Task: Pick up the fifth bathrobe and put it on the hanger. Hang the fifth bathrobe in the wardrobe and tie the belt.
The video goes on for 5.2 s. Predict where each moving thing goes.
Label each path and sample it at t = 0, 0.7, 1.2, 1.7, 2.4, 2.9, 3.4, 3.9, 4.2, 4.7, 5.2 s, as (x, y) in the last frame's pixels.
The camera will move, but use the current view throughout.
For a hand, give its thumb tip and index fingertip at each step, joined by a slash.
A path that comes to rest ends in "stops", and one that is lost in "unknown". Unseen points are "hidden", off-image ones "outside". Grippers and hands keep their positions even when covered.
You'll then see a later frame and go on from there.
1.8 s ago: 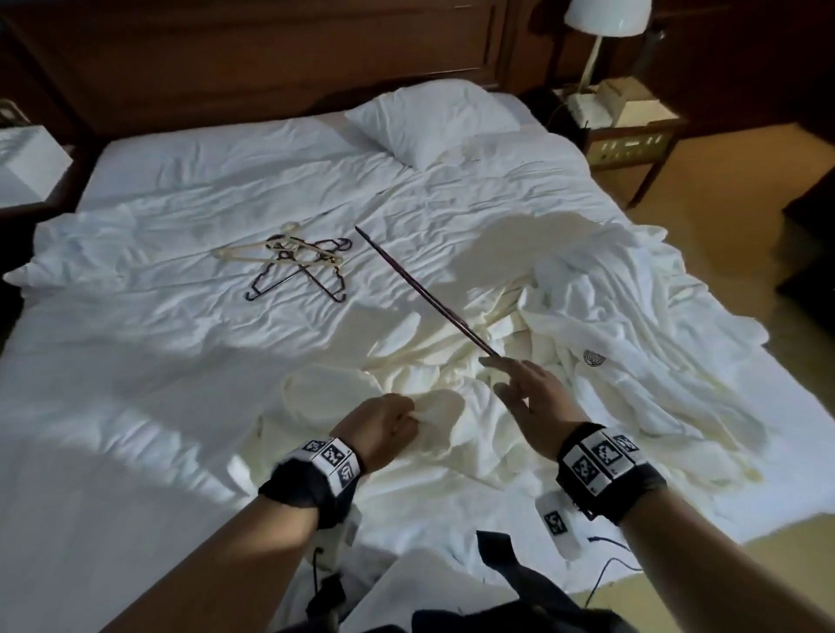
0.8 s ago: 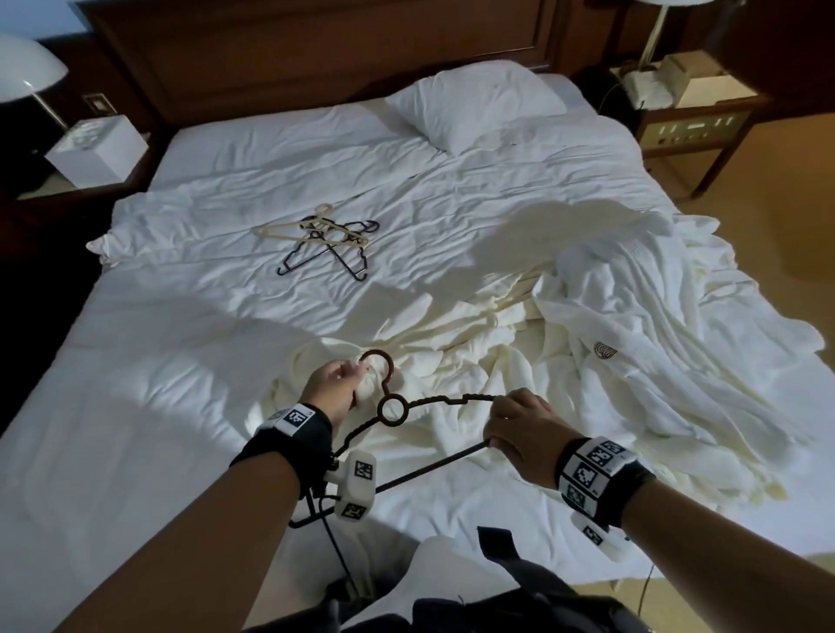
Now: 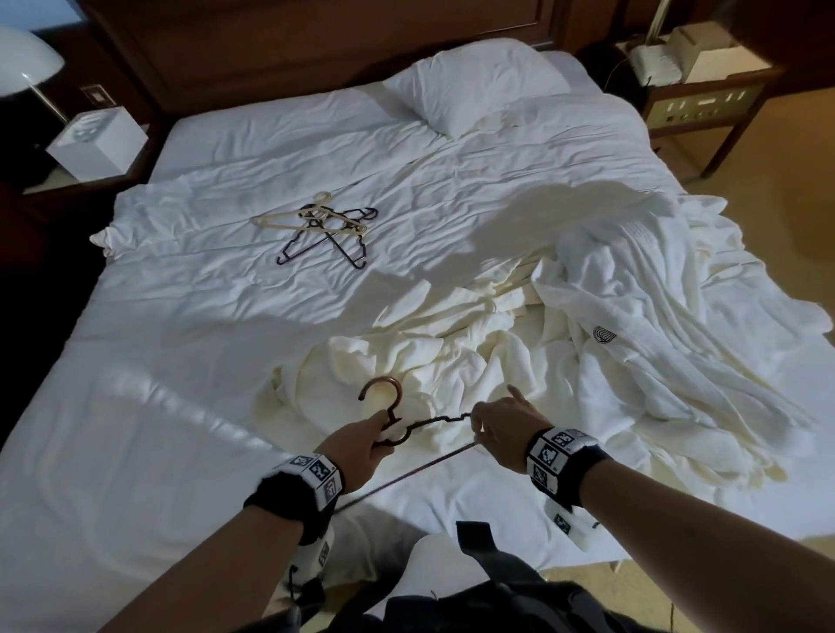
white bathrobe: (431, 365) (418, 361) (440, 368) (482, 367) (469, 377) (461, 378) (452, 385) (328, 422) outside hidden hidden
dark red plastic hanger: (398, 450) (396, 461) (408, 400) (395, 344) (411, 381) (470, 357) (469, 357) (287, 341) outside hidden hidden
left hand: (393, 445)/(390, 422) (387, 460)/(380, 433) (395, 405)/(394, 383) (379, 354)/(383, 326) (391, 373)/(402, 351) (354, 380)/(348, 385) (414, 386)/(401, 380) (217, 366)/(216, 373) outside unknown
right hand: (475, 433)/(476, 430) (412, 428)/(409, 419) (480, 390)/(461, 366) (543, 340)/(527, 308) (425, 376)/(470, 372) (486, 352)/(517, 358) (486, 370)/(503, 373) (307, 348)/(355, 351) outside unknown

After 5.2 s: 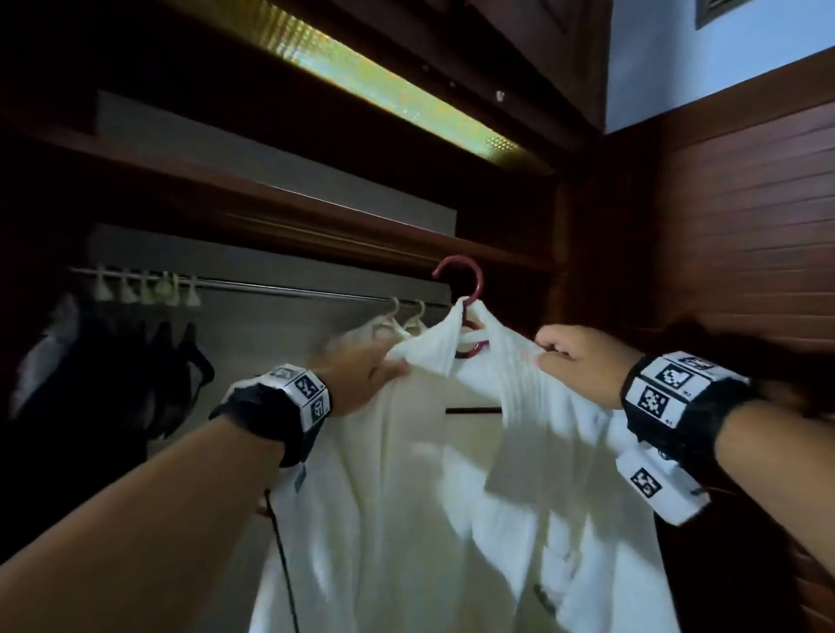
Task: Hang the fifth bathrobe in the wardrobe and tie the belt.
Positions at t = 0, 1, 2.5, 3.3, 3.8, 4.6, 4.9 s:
white bathrobe: (470, 489) (341, 383) (333, 407) (325, 391) (323, 394) (327, 415) (336, 417)
dark red plastic hanger: (470, 355) (347, 335) (330, 335) (330, 337) (334, 336) (332, 352) hidden
left hand: (409, 364)/(394, 374) (317, 340)/(308, 344) (335, 339)/(318, 325) (316, 336)/(317, 329) (320, 325)/(321, 320) (296, 548)/(295, 550) (348, 563)/(346, 538)
right hand: (533, 357)/(556, 366) (366, 335)/(373, 339) (339, 368)/(364, 330) (339, 324)/(340, 320) (339, 331)/(350, 335) (350, 545)/(344, 509) (370, 517)/(371, 505)

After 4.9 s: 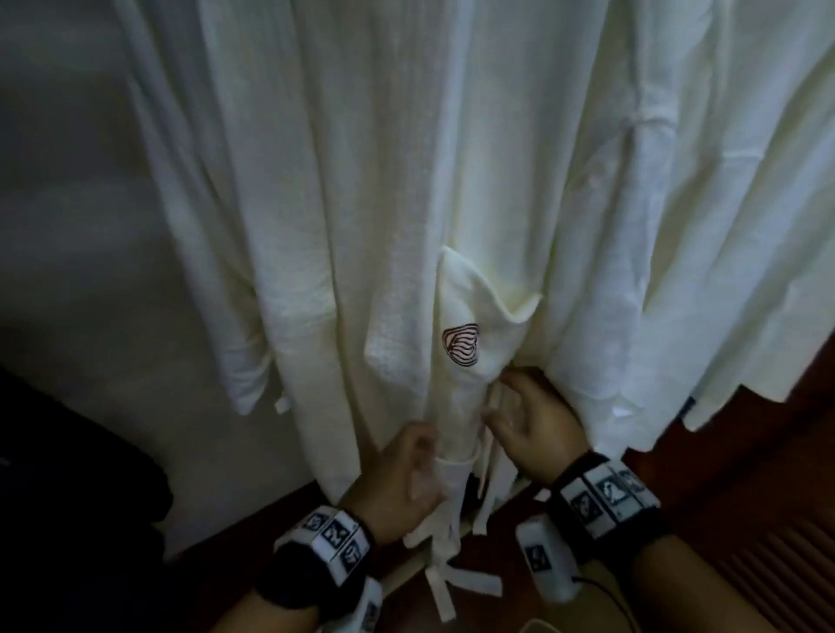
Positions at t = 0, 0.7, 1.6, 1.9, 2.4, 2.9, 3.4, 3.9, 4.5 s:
white bathrobe: (398, 248) (434, 304) (442, 406) (404, 364) (291, 441) (349, 413) (338, 454) stops
white bathrobe belt: hidden hidden hidden hidden hidden hidden (239, 458) (193, 462) (348, 586)
left hand: (453, 492)/(440, 438) (388, 405)/(389, 398) (314, 376)/(300, 379) (347, 363)/(324, 344) (278, 458)/(292, 447) (358, 496)/(355, 481) (216, 458)/(204, 452) (191, 458)/(166, 445) (313, 524)/(307, 528)
right hand: (488, 410)/(485, 378) (426, 450)/(460, 406) (455, 519)/(437, 527) (428, 463)/(429, 415) (419, 471)/(420, 470) (457, 473)/(462, 479) (524, 450)/(499, 457) (474, 494)/(459, 474) (364, 610)/(367, 586)

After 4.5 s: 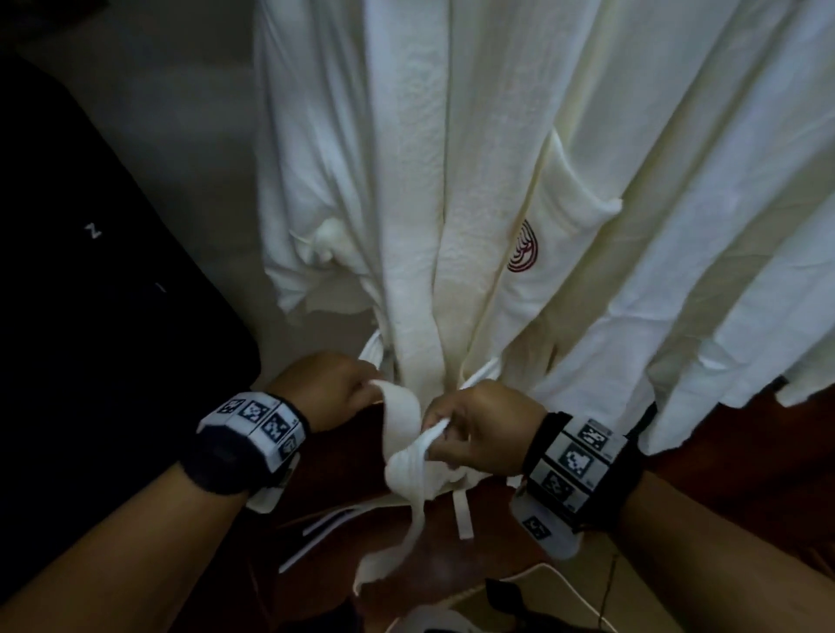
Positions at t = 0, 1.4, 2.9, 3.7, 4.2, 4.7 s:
white bathrobe belt: (407, 437) (409, 408) (441, 391) (440, 347) (442, 386) (469, 403)
left hand: (384, 388)/(377, 392) (376, 420)/(375, 421) (408, 362)/(404, 371) (346, 384)/(329, 374) (257, 409)/(256, 419) (487, 472)/(482, 467)
right hand: (421, 449)/(424, 438) (442, 173)/(434, 136) (465, 426)/(458, 394) (552, 449)/(546, 432) (651, 393)/(650, 405) (678, 548)/(666, 535)

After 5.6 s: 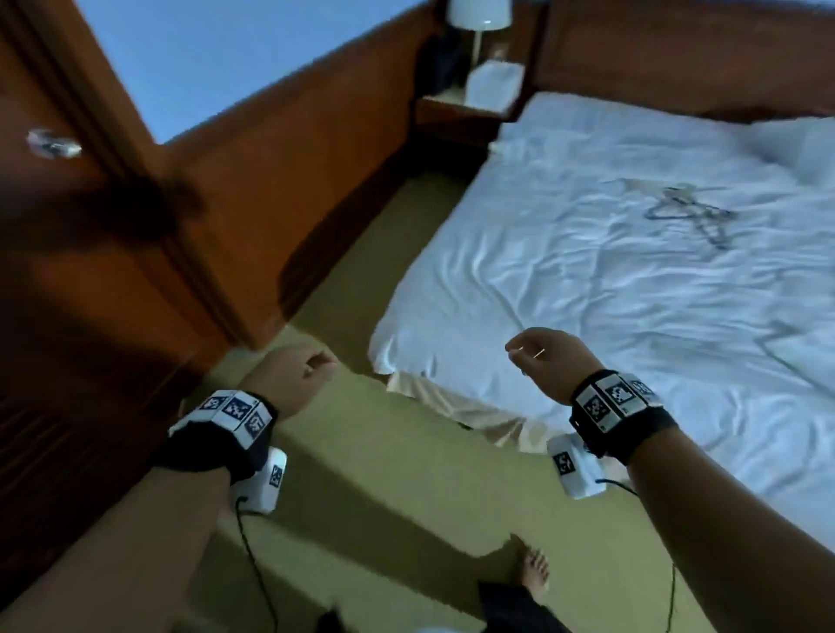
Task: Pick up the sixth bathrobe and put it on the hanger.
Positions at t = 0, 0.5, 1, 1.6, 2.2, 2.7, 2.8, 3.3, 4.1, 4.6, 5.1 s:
white bathrobe: hidden outside outside outside outside outside outside outside (773, 247) (760, 260) (834, 225)
dark red plastic hanger: (705, 222) (705, 222) (705, 222) (705, 222) (705, 222) (705, 222) (705, 222) (705, 222) (709, 223) (723, 234) (747, 235)
left hand: (336, 368)/(335, 372) outside outside outside outside outside outside (685, 205)/(687, 190) (657, 292)/(635, 293) (664, 289)/(651, 300) (679, 270)/(668, 265)
right hand: (511, 354)/(507, 355) outside outside outside outside outside outside (776, 251)/(759, 247) (726, 256)/(720, 247) (731, 261)/(728, 255) (808, 233)/(814, 246)

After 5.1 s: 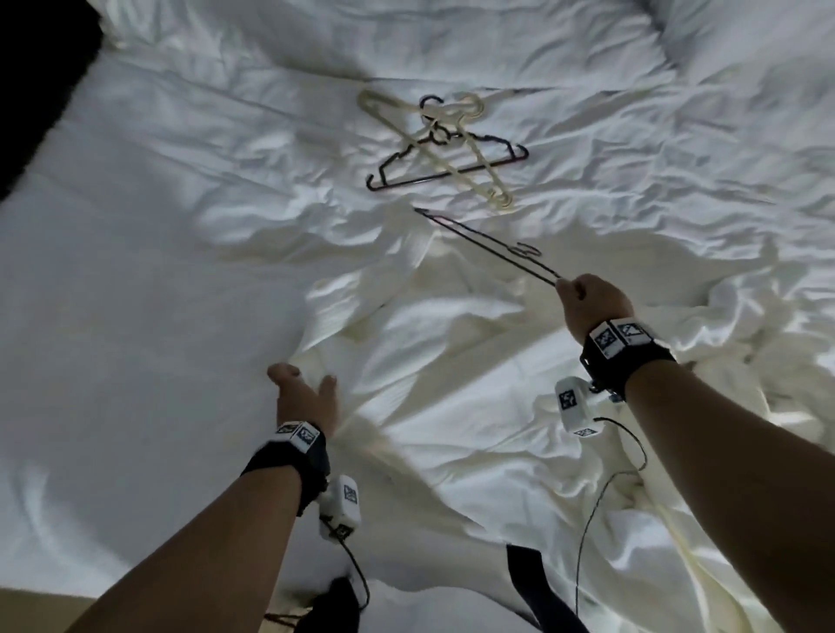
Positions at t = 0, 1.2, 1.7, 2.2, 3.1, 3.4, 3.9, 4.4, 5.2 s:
white bathrobe: (509, 398) hidden outside outside outside outside outside outside outside
dark red plastic hanger: (496, 245) (546, 415) (466, 591) outside (421, 619) outside outside outside outside
left hand: (325, 378)/(297, 377) (254, 623)/(160, 545) (339, 632)/(387, 614) outside outside/(299, 616) outside/(269, 625) outside outside outside
right hand: (561, 279)/(571, 299) (726, 610)/(722, 587) outside outside/(523, 594) outside outside outside outside outside

